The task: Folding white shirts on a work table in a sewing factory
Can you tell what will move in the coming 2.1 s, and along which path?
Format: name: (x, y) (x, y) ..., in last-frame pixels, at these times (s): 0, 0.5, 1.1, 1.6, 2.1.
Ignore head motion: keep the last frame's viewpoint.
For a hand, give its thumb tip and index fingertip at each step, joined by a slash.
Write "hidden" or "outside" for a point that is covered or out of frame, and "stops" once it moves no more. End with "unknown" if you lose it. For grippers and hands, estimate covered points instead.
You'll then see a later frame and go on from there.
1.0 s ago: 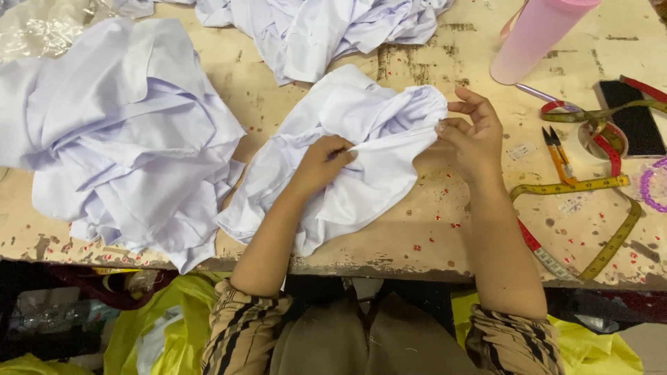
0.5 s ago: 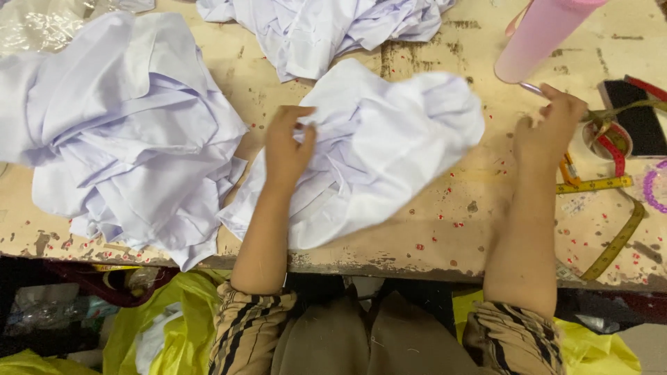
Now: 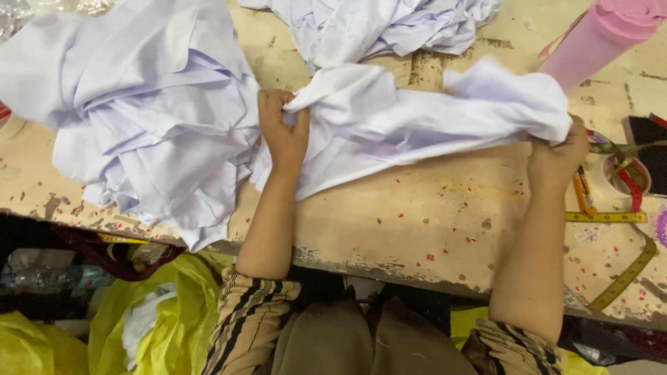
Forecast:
white shirt: (401, 120) (431, 135) (450, 142) (426, 166) (412, 171)
left hand: (304, 108)/(300, 103) (382, 200)/(391, 185) (384, 204)/(390, 194) (355, 129)/(364, 128) (331, 115)/(331, 100)
right hand: (523, 131)/(543, 115) (453, 138)/(452, 125) (478, 128)/(463, 126) (437, 164)/(435, 155) (458, 145)/(456, 135)

